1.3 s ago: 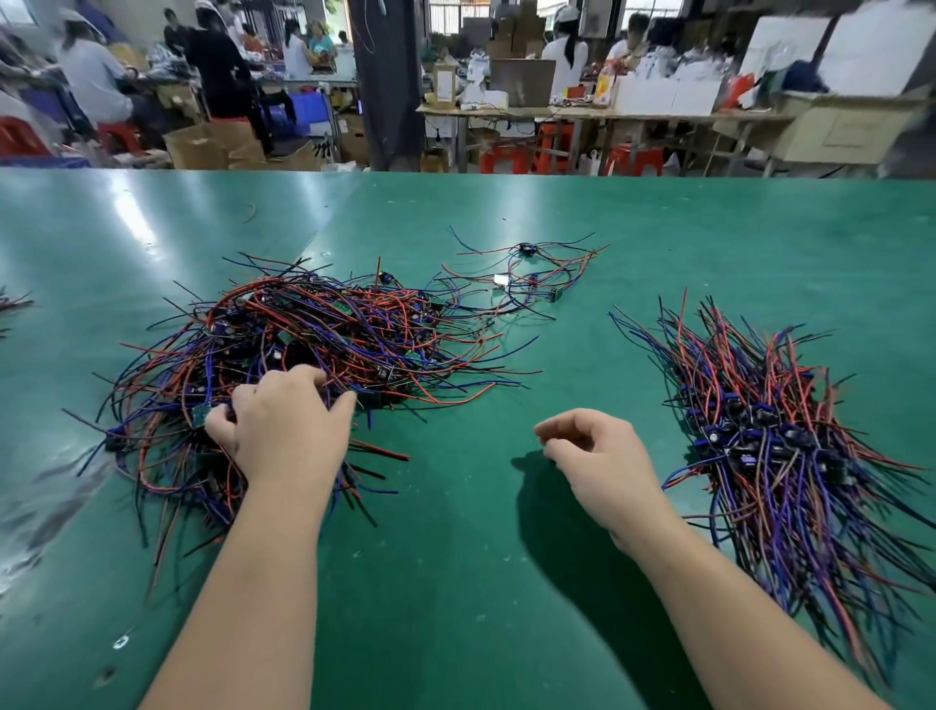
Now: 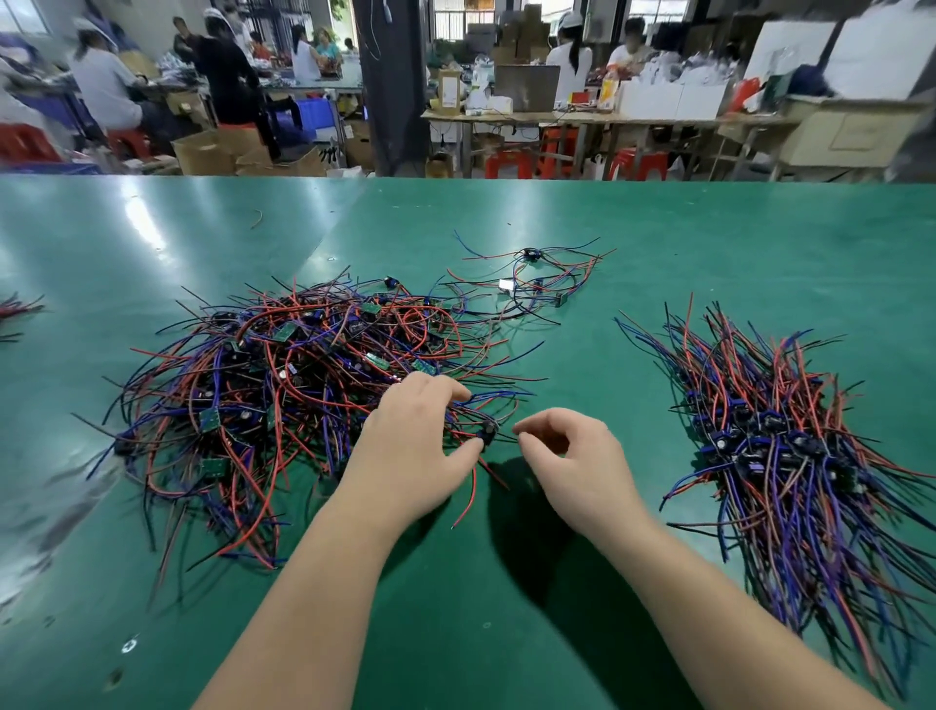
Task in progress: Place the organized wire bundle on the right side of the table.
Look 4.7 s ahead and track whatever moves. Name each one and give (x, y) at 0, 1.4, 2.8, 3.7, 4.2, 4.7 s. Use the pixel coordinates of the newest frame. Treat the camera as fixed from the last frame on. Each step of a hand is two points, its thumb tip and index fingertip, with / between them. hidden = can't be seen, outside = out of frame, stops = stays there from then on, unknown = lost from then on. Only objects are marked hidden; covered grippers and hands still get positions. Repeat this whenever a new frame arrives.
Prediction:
small circuit module with colored wires: (487, 430) (636, 377) (563, 448) (586, 497) (536, 403) (608, 408)
left hand: (483, 436)/(470, 396) (500, 414)/(507, 406) (577, 456)/(575, 467) (598, 514)/(588, 520) (548, 408)/(562, 388) (588, 461)/(588, 435)
right hand: (519, 437)/(511, 440) (640, 374)/(656, 373) (571, 430)/(568, 419) (706, 356)/(693, 363) (570, 442)/(574, 400) (617, 381)/(600, 379)

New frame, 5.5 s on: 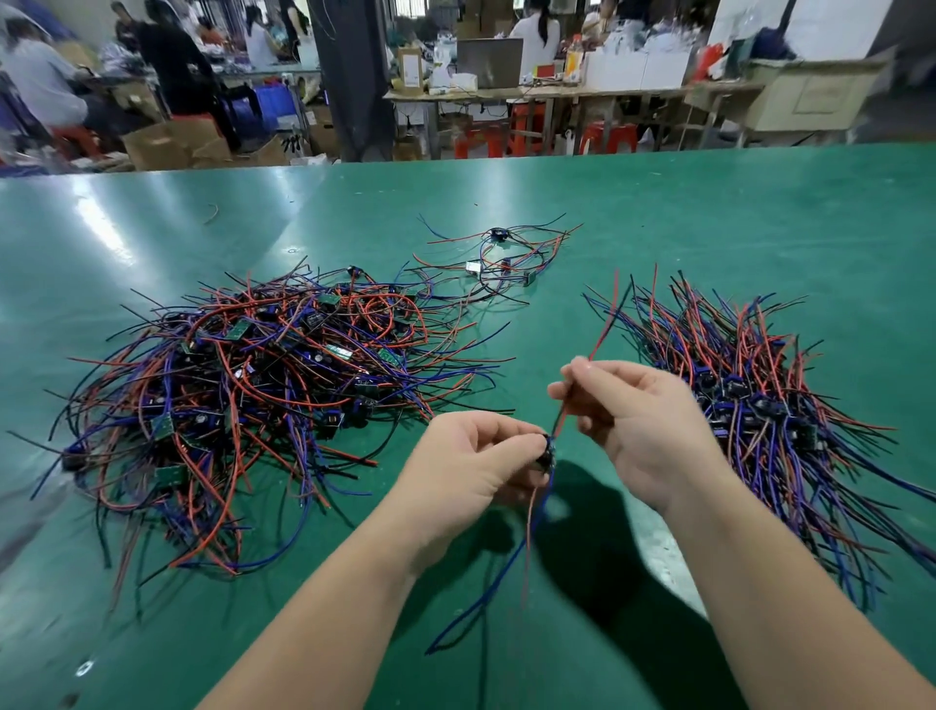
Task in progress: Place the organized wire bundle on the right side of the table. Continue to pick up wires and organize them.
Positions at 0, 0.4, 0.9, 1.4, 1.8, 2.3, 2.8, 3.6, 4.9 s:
small circuit module with colored wires: (546, 454) (560, 488) (508, 400) (729, 368) hidden hidden hidden hidden hidden
small circuit module with colored wires: hidden hidden hidden hidden hidden (488, 398) (521, 381) (511, 431) (505, 466)
left hand: (542, 445)/(551, 449) (557, 480)/(563, 481) (500, 392)/(499, 398) (436, 426)/(429, 395) (421, 429)/(432, 412) (474, 370)/(466, 321) (505, 401)/(529, 406) (531, 437)/(537, 433) (509, 479)/(519, 476)
right hand: (568, 361)/(564, 372) (669, 325)/(665, 342) (502, 417)/(521, 403) (719, 353)/(722, 350) (554, 383)/(549, 383) (496, 441)/(475, 393) (521, 387)/(528, 384) (503, 412)/(502, 410) (626, 358)/(635, 359)

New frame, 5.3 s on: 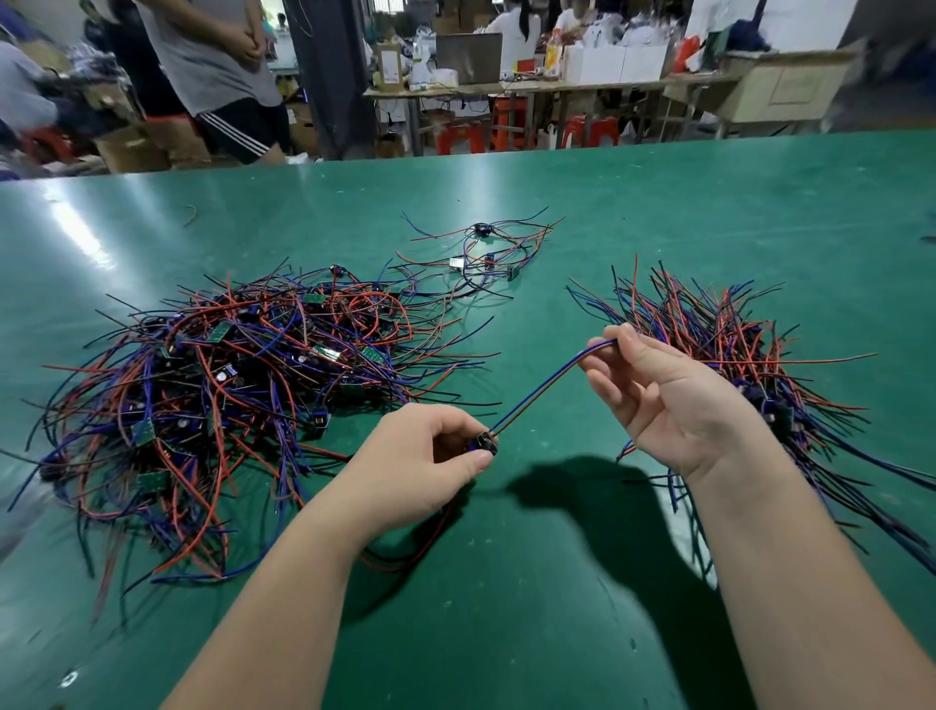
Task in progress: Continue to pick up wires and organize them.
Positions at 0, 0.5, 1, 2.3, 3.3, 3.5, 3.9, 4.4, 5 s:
small circuit module with colored wires: (483, 444) (505, 416) (465, 359) (531, 446) (504, 430) (501, 434) (501, 434) (495, 414) (704, 321)
left hand: (488, 455)/(497, 453) (524, 447)/(518, 427) (466, 361)/(459, 352) (543, 437)/(548, 455) (509, 422)/(516, 440) (511, 426)/(511, 440) (508, 430)/(505, 438) (502, 400)/(501, 417) (449, 403)/(458, 381)
right hand: (612, 328)/(604, 336) (638, 314)/(602, 326) (490, 400)/(491, 366) (603, 337)/(602, 340) (675, 295)/(656, 304) (664, 298)/(645, 320) (659, 302)/(639, 329) (581, 355)/(588, 353) (665, 325)/(682, 295)

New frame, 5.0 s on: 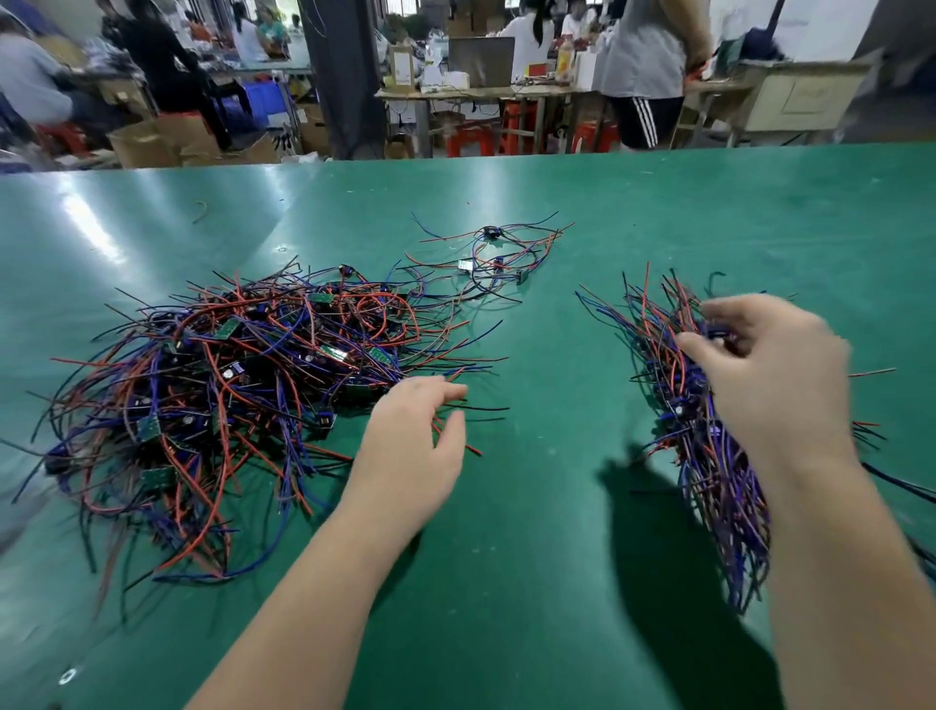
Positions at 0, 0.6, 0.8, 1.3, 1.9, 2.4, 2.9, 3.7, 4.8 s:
small circuit module with colored wires: (717, 331) (720, 367) hidden hidden hidden hidden hidden hidden hidden
small circuit module with colored wires: hidden hidden hidden (476, 414) (473, 410) (519, 389) (590, 333) (508, 387) (520, 425)
small circuit module with colored wires: hidden hidden hidden hidden (410, 399) (415, 390) (447, 406) hidden hidden
left hand: (455, 407)/(464, 384) (431, 406)/(433, 367) (411, 373)/(395, 312) (463, 434)/(493, 363) (438, 402)/(440, 387) (427, 388)/(436, 382) (457, 434)/(447, 420) (514, 385)/(522, 421) (517, 415)/(528, 449)
right hand: (676, 333)/(694, 303) (703, 363)/(710, 351) (587, 372)/(570, 361) (486, 409)/(477, 398) (512, 385)/(518, 379) (491, 401)/(526, 368) (600, 335)/(606, 313) (489, 408)/(528, 384) (538, 397)/(518, 397)

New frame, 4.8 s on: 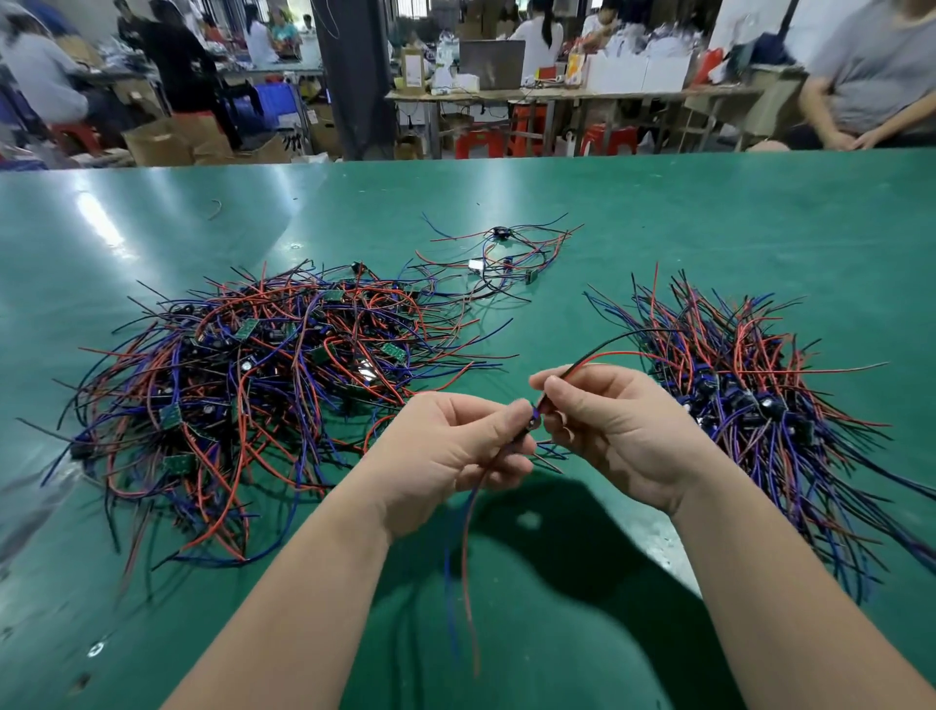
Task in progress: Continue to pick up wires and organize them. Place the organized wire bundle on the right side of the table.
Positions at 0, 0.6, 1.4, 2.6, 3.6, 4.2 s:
small circuit module with colored wires: (532, 417) (521, 421) (526, 451) (550, 459) (537, 446) (543, 477)
left hand: (530, 407)/(540, 440) (530, 411)/(541, 431) (533, 452)/(533, 464) (560, 445)/(565, 453) (570, 460)/(546, 453) (565, 491)/(546, 485)
right hand: (550, 390)/(531, 391) (669, 313)/(672, 320) (652, 343)/(672, 370) (560, 414)/(553, 399) (530, 432)/(534, 417) (603, 368)/(608, 368)

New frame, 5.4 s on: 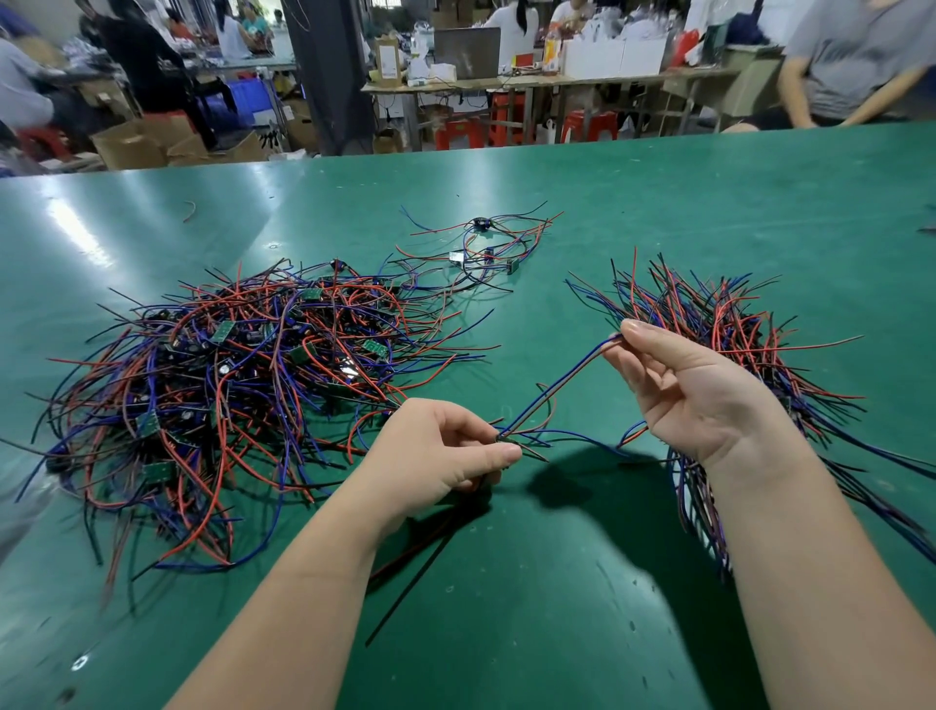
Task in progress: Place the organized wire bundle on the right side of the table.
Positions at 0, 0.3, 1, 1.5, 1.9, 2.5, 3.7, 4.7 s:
small circuit module with colored wires: (494, 444) (509, 460) (610, 317) (741, 341) hidden hidden hidden hidden
small circuit module with colored wires: hidden hidden hidden (454, 398) (469, 364) (522, 388) (522, 402) (501, 441)
left hand: (521, 453)/(499, 447) (531, 471)/(509, 465) (482, 400)/(490, 376) (467, 403)/(460, 387) (484, 362)/(474, 349) (512, 414)/(491, 321) (479, 361)/(509, 380) (521, 415)/(526, 421)
right hand: (619, 329)/(624, 328) (623, 333)/(642, 335) (613, 326)/(601, 296) (750, 343)/(737, 327) (516, 432)/(495, 427) (529, 377)/(520, 361) (528, 398)/(512, 387) (517, 390)/(504, 401)

